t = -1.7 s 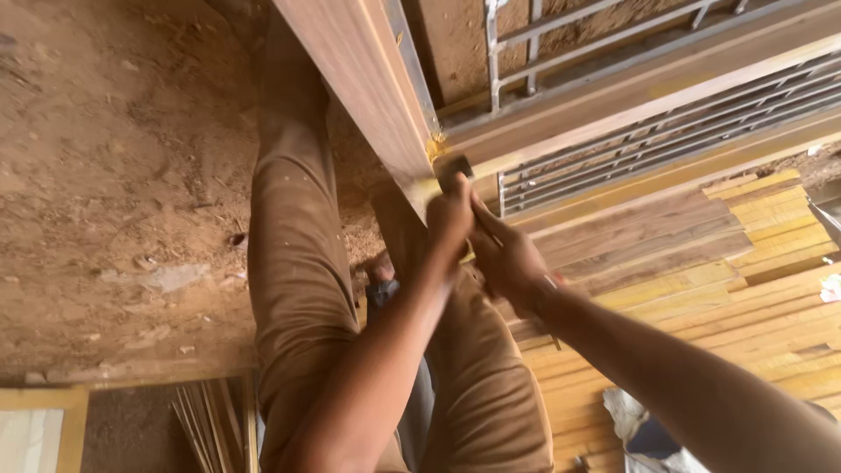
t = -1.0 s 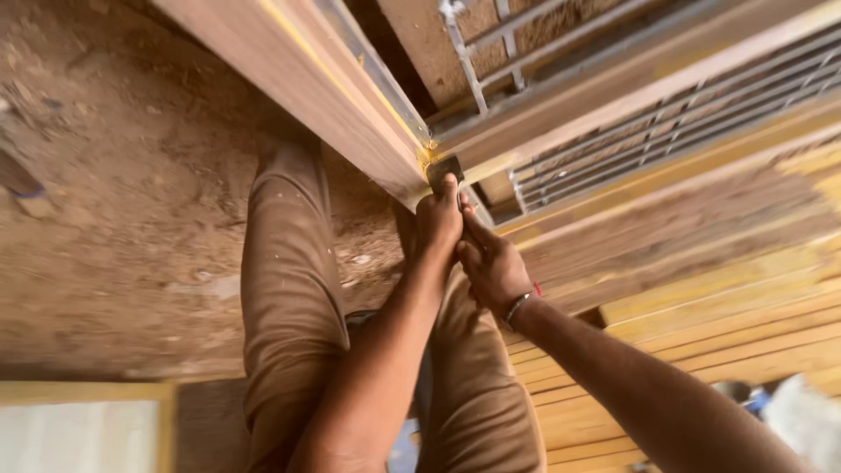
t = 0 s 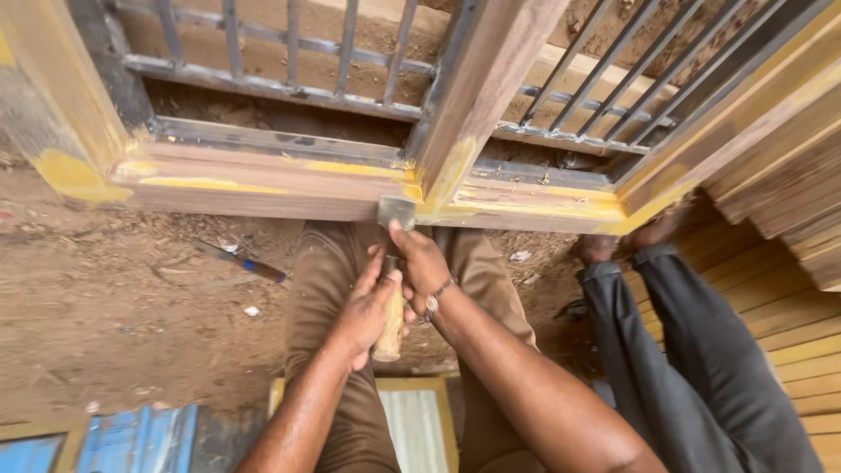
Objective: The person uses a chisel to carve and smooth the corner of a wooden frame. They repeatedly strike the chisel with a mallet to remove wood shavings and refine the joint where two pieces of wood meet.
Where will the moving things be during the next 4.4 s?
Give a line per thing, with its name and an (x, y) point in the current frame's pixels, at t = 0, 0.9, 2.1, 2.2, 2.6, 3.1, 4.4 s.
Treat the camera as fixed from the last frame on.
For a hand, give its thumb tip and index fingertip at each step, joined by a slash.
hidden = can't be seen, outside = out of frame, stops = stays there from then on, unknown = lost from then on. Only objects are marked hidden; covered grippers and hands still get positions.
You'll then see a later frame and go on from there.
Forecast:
wide chisel with wooden handle: (392, 273) (396, 269) (395, 266) (399, 268) (405, 252) (395, 254) (406, 249)
left hand: (399, 273)/(389, 245) (406, 270)/(388, 243) (407, 271)/(389, 244) (409, 270)/(391, 242) (428, 253)/(404, 228) (409, 274)/(387, 243) (417, 256)/(395, 233)
right hand: (397, 227)/(384, 249) (397, 214)/(383, 237) (394, 226)/(391, 248) (396, 226)/(392, 245) (401, 215)/(404, 236) (397, 223)/(393, 243) (399, 214)/(404, 238)

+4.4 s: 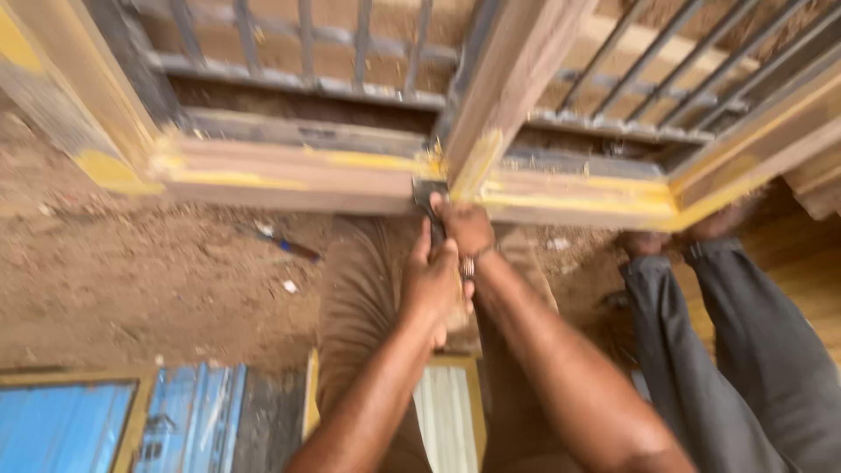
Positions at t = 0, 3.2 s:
wide chisel with wooden handle: (440, 244) (324, 167)
left hand: (450, 256)/(428, 228) (332, 192)/(379, 167)

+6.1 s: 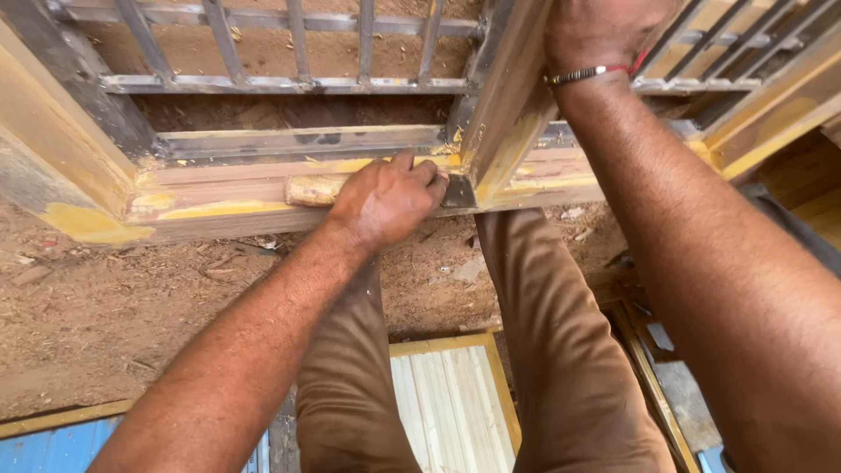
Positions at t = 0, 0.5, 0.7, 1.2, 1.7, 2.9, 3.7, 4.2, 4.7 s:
wide chisel with wooden handle: (378, 192) (416, 258) (512, 276) (500, 358) (308, 245) (356, 215) (533, 287) (464, 252) (464, 238)
left hand: (414, 205)/(435, 173) (408, 228)/(419, 223) (470, 252)/(494, 239) (455, 303)/(493, 326) (201, 384)/(235, 301) (296, 254)/(315, 261) (374, 252)/(351, 213) (355, 157)/(344, 87) (402, 159)/(414, 93)

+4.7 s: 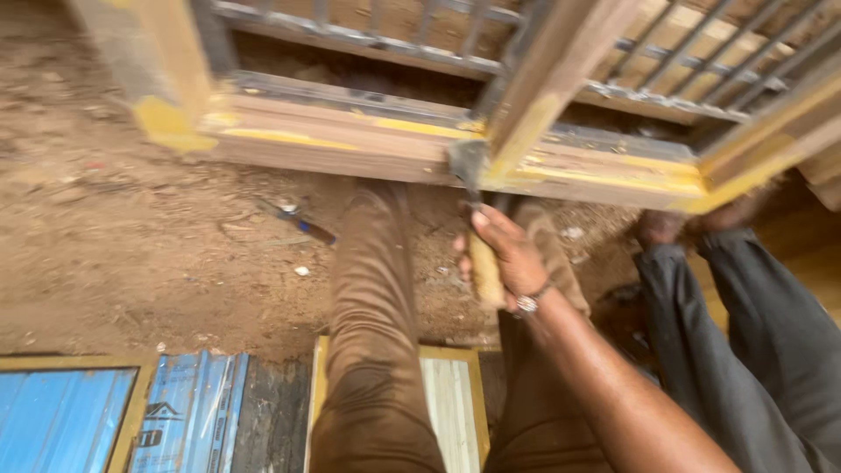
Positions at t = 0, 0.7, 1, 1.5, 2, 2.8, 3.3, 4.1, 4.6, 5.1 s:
wide chisel with wooden handle: (477, 223) (452, 209) (449, 205) (456, 207) (462, 209) (475, 212) (466, 212) (457, 208) (493, 203) (469, 234)
left hand: (432, 147)/(449, 93) (446, 191)/(463, 167) (446, 186)/(461, 166) (454, 179)/(464, 164) (457, 171)/(463, 163) (472, 222)/(456, 175) (462, 208)/(462, 173) (474, 204)/(463, 174) (491, 187)/(493, 154) (471, 215)/(464, 194)
right hand: (474, 209)/(458, 200) (464, 208)/(463, 186) (464, 200)/(459, 182) (468, 202)/(467, 183) (477, 200)/(467, 175) (467, 230)/(479, 187) (449, 228)/(458, 192) (428, 233)/(433, 197) (476, 225)/(478, 184) (482, 248)/(472, 214)

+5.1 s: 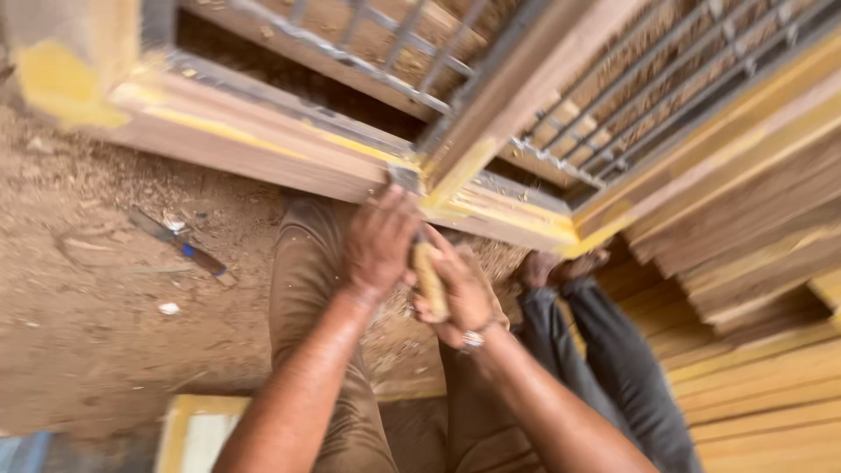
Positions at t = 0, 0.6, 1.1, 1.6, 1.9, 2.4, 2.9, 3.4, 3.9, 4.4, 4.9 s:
wide chisel with wooden handle: (419, 242) (420, 229) (414, 219) (414, 228) (401, 226) (382, 251) (486, 299) (494, 313) (428, 267) (422, 246) (413, 249)
left hand: (421, 225)/(417, 205) (405, 207)/(419, 185) (408, 204)/(434, 183) (406, 208)/(424, 189) (404, 207)/(427, 194) (357, 164)/(393, 139) (396, 220)/(403, 176) (434, 220)/(447, 177) (445, 296)/(420, 262) (451, 283)/(427, 240) (460, 279)/(434, 245)
right hand: (436, 251)/(423, 224) (420, 244)/(425, 212) (415, 235)/(420, 209) (427, 238)/(421, 215) (409, 239)/(410, 214) (409, 270)/(393, 240) (479, 324)/(486, 298) (492, 336)/(494, 311) (450, 292)/(433, 281) (419, 217)/(402, 225) (401, 213)/(373, 219)

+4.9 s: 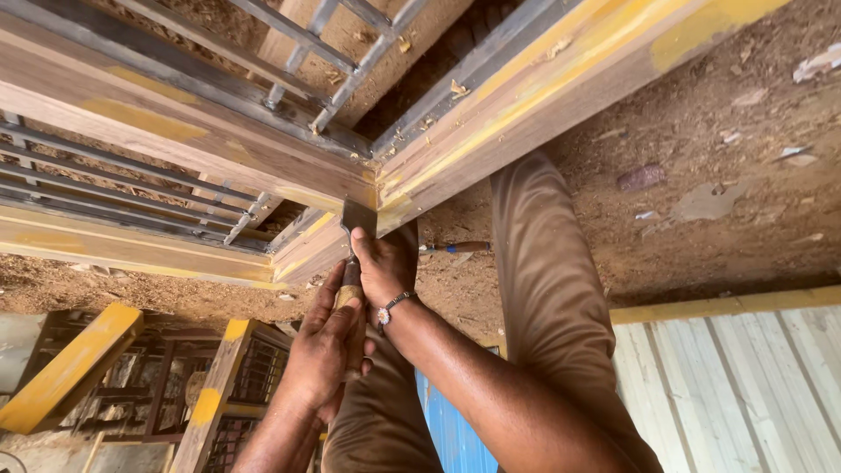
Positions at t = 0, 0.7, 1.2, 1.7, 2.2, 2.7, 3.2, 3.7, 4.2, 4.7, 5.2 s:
wide chisel with wooden handle: (352, 273) (346, 255) (341, 273) (342, 263) (344, 268) (331, 269) (341, 272) (332, 282) (413, 248) (610, 298) outside
left hand: (352, 304)/(343, 269) (351, 292)/(333, 258) (341, 307)/(327, 269) (350, 291)/(331, 260) (354, 293)/(331, 263) (340, 309)/(323, 272) (347, 302)/(328, 271) (330, 296)/(317, 254) (383, 325)/(379, 248) (401, 234)/(355, 172) (277, 173)/(184, 116)
right hand: (357, 230)/(351, 248) (348, 211)/(348, 247) (341, 228)/(339, 257) (343, 215)/(349, 246) (346, 221)/(349, 254) (339, 229)/(343, 261) (348, 223)/(349, 252) (333, 214)/(345, 232) (435, 194)/(431, 208) (608, 256)/(606, 266) outside

